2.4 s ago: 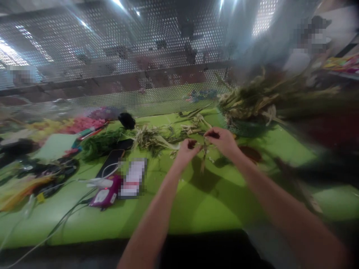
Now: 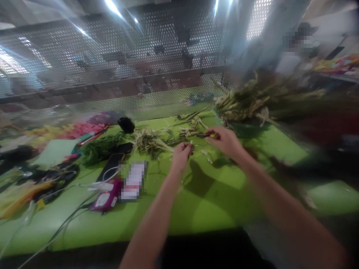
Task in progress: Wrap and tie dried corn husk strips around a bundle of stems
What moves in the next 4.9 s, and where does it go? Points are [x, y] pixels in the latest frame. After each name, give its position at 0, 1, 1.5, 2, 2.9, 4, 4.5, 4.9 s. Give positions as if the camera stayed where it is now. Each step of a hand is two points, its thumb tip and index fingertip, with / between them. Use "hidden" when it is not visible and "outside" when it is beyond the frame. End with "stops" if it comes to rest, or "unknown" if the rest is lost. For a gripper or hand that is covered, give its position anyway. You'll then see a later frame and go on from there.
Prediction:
yellow and red handled scissors: [247, 153] [267, 171] [223, 181] [215, 177] [219, 173] [219, 168] [224, 164] [214, 144]
right hand: [193, 140]/[191, 137] [245, 176]/[238, 165] [204, 181]/[198, 168] [193, 174]/[191, 169] [196, 172]/[192, 169] [198, 165]/[194, 164] [205, 159]/[200, 159] [187, 146]/[193, 138]

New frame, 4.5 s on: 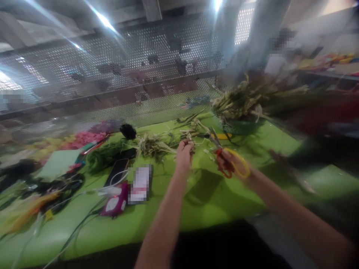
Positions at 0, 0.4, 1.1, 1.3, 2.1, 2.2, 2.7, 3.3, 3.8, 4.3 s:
yellow and red handled scissors: [225, 155] [215, 139] [216, 137] [215, 138] [212, 144] [212, 145] [212, 146] [212, 139] [209, 139] [218, 134]
small stem bundle with corn husk strips: [190, 142] [196, 146] [203, 145] [201, 147] [183, 139] [183, 139] [185, 140] [186, 138] [199, 149] [209, 147]
left hand: [177, 146]/[176, 143] [183, 149]/[183, 144] [187, 146]/[185, 145] [194, 152]/[191, 151] [174, 143]/[172, 143] [175, 143]/[172, 143] [176, 144]/[174, 144] [178, 144]/[176, 143] [188, 156]/[187, 140] [171, 138]/[163, 137]
right hand: [207, 155]/[202, 156] [189, 144]/[193, 137] [193, 145]/[194, 135] [192, 147]/[191, 138] [191, 153]/[190, 148] [191, 154]/[189, 150] [190, 155]/[190, 152] [191, 149]/[193, 147] [190, 151]/[191, 142] [194, 142]/[198, 134]

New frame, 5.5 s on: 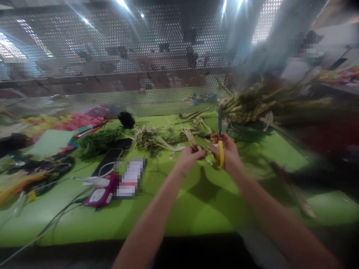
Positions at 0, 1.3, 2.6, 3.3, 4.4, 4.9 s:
yellow and red handled scissors: [220, 142] [207, 150] [210, 146] [225, 139] [214, 144] [208, 150]
small stem bundle with corn husk strips: [196, 146] [175, 136] hidden [211, 150] [189, 141] [191, 142]
left hand: [192, 153]/[190, 152] [167, 143]/[169, 144] unknown
right hand: [192, 147]/[199, 139] [191, 160]/[191, 154] [186, 154]/[191, 150] [199, 142]/[203, 134] [190, 152]/[190, 145] [186, 155]/[183, 155]

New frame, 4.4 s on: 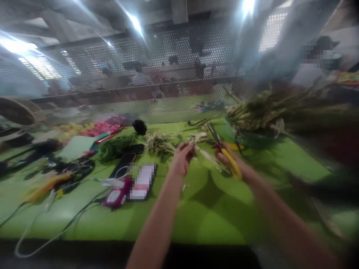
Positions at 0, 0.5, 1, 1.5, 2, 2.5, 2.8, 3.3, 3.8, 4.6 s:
yellow and red handled scissors: [223, 151] [216, 157] [217, 155] [215, 154] [216, 158] [214, 156] [212, 155] [212, 157] [211, 160] [219, 171]
small stem bundle with corn husk strips: [197, 147] [200, 148] [203, 149] [193, 147] [191, 150] [192, 150] [195, 149] [196, 149] [186, 145] [213, 157]
left hand: [179, 145]/[175, 145] [185, 147]/[179, 149] [188, 148]/[181, 150] [177, 144]/[173, 144] [179, 146]/[174, 143] [178, 145]/[172, 144] [179, 145]/[174, 146] [181, 146]/[175, 146] [177, 145]/[172, 141] [199, 161]/[196, 156]
right hand: [199, 158]/[199, 151] [196, 161]/[192, 162] [196, 160]/[195, 162] [193, 158]/[197, 159] [196, 159]/[195, 158] [196, 157]/[192, 155] [194, 162]/[190, 159] [192, 160]/[195, 163] [195, 165]/[196, 159] [200, 153]/[201, 155]

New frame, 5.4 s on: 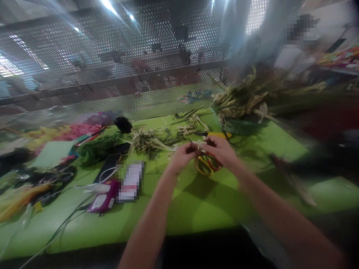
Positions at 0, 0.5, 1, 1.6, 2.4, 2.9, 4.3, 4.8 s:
small stem bundle with corn husk strips: [199, 149] [202, 147] [204, 148] [199, 146] [202, 145] [201, 144] [193, 143] [196, 146]
left hand: [187, 154]/[185, 151] [188, 153]/[185, 149] [189, 155]/[189, 154] [187, 150]/[186, 151] [190, 151]/[189, 153] [187, 149]/[187, 148] [180, 145]/[181, 142] [182, 145]/[182, 145]

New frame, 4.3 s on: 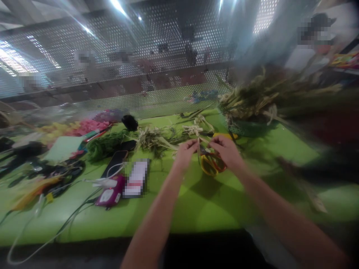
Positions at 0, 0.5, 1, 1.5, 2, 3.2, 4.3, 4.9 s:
left hand: [187, 144]/[187, 142] [188, 145]/[188, 144] [187, 146]/[187, 147] [184, 145]/[185, 147] [187, 147]/[186, 151] [183, 143]/[182, 146] [182, 143]/[181, 143] [184, 146]/[184, 150]
right hand: [194, 145]/[195, 147] [192, 151]/[189, 150] [193, 147]/[194, 151] [190, 152]/[190, 153] [196, 143]/[195, 142] [187, 150]/[190, 151] [190, 148]/[192, 149] [192, 146]/[195, 149]

